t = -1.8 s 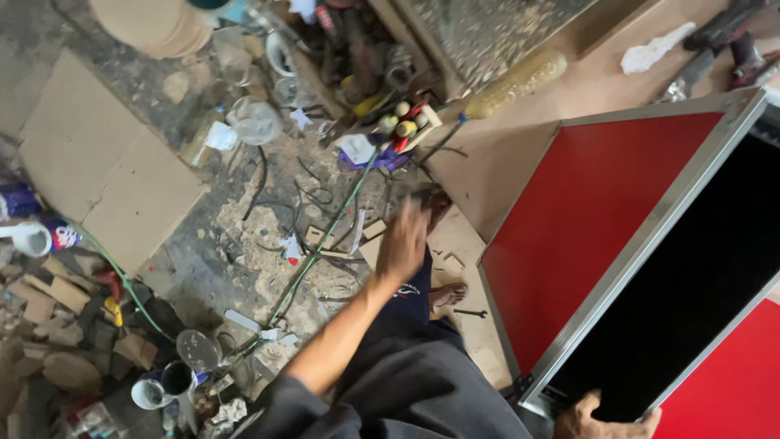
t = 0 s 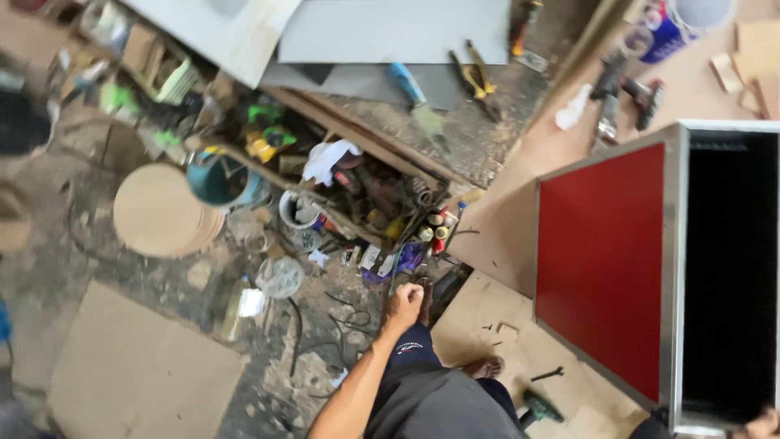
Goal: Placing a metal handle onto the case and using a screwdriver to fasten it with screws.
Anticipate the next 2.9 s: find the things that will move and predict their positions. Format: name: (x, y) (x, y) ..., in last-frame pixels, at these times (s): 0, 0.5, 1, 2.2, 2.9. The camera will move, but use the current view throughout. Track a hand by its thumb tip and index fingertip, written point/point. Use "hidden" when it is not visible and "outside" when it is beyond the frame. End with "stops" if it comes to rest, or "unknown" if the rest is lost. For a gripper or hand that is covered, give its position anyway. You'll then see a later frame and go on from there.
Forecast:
red flight case with aluminium trim and handle: hidden hidden (683, 316) hidden (532, 281)
left hand: (425, 292)/(426, 290) (467, 261)/(471, 257) (475, 275)/(479, 272) unknown

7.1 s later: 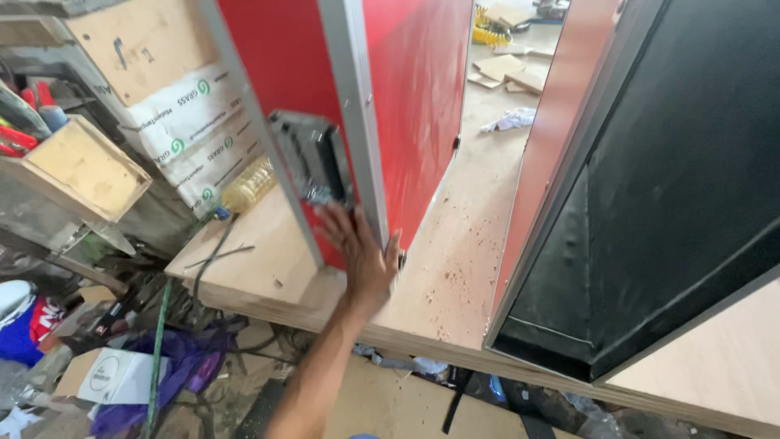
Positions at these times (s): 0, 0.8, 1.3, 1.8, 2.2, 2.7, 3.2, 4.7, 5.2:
red flight case with aluminium trim and handle: (360, 128) (434, 221) (434, 221) (434, 221) (434, 221) (434, 221) (434, 221) (434, 221) hidden
red case lid with black lining: (646, 201) (646, 201) (646, 201) (584, 297) (565, 289) (555, 294) (578, 304) (647, 262) hidden
small wooden block: hidden hidden outside outside outside outside (599, 410) hidden hidden
left hand: (401, 245)/(359, 214) (444, 308)/(442, 303) (559, 438)/(511, 397) (557, 358)/(562, 330) (555, 369)/(543, 332) (530, 372)/(555, 331) (566, 342)/(583, 317) (635, 308)/(634, 270) unknown

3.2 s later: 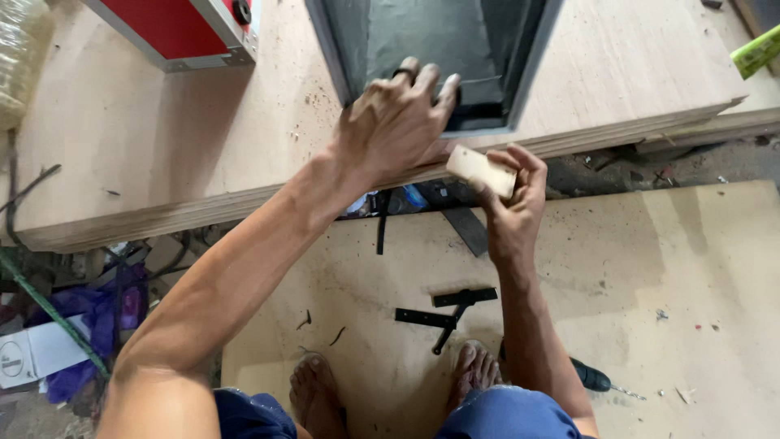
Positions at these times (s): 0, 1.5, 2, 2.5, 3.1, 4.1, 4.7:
red case lid with black lining: (433, 61) outside hidden hidden (482, 41) (462, 139) (475, 85)
left hand: (441, 117)/(453, 79) (486, 32)/outside unknown
right hand: (474, 189)/(512, 155) (514, 9)/outside outside outside (488, 120)/(473, 114) (478, 167)/(472, 175) (532, 329)/(534, 328)

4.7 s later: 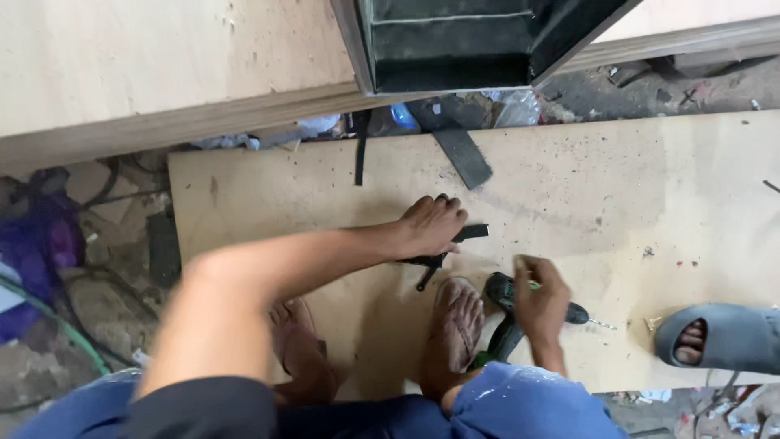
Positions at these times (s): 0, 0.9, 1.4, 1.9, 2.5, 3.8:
small black wrench: (428, 276) (428, 276) (428, 276) (428, 276) (448, 261) outside
black metal strip with holes: (466, 232) (457, 139) (447, 24) (448, 26) (500, 57) hidden
left hand: (463, 259)/(457, 222) (447, 26)/outside (442, 80)/(438, 30) (512, 70)/(533, 64) (496, 126)/(484, 94) (521, 94)/(517, 74)

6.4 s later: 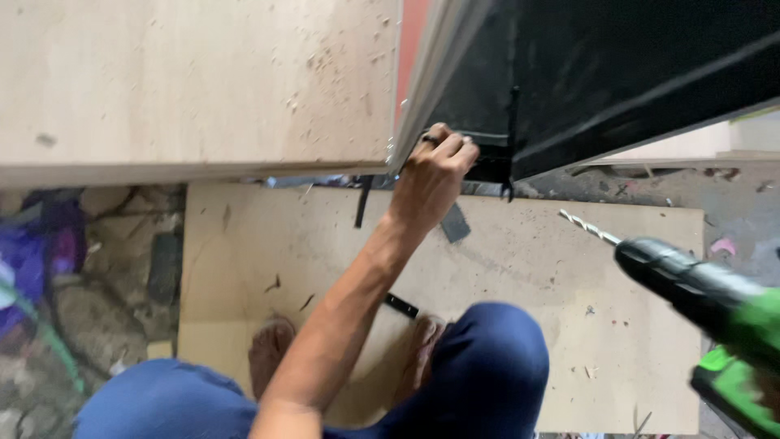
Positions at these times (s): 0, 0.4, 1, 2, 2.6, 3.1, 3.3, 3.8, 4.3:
green and black cordless drill: hidden (692, 227) (655, 201) (614, 259) (612, 267) (608, 255) (606, 246) (591, 266) (586, 283)
black metal strip with holes: (485, 154) (495, 162) (504, 151) hidden hidden hidden hidden hidden hidden
left hand: (474, 158)/(470, 163) (477, 158)/(477, 164) (458, 153)/(480, 157) (456, 168)/(467, 180) (468, 165)/(464, 184) (469, 165)/(477, 170) (468, 163)/(477, 181) (466, 162)/(476, 183) (474, 148)/(507, 125)

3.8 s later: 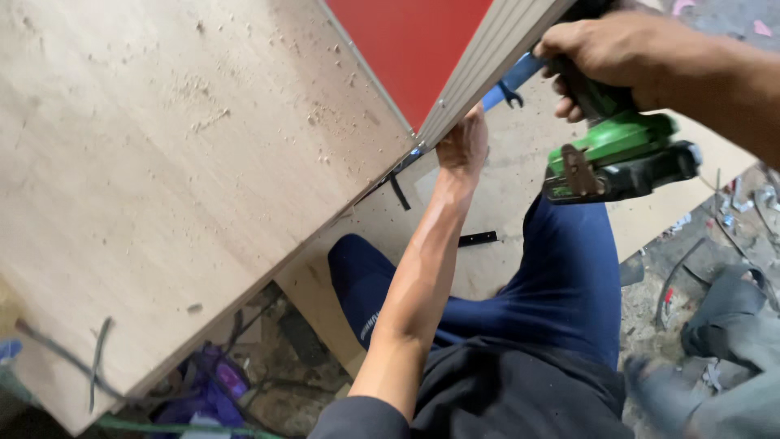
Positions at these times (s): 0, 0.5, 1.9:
green and black cordless drill: (609, 116) (613, 126) (601, 99)
left hand: (459, 109)/(477, 117) (456, 94)/(470, 61) (463, 97)/(472, 100)
right hand: (545, 58)/(551, 84) (537, 64)/(557, 118) (513, 60)/(537, 86)

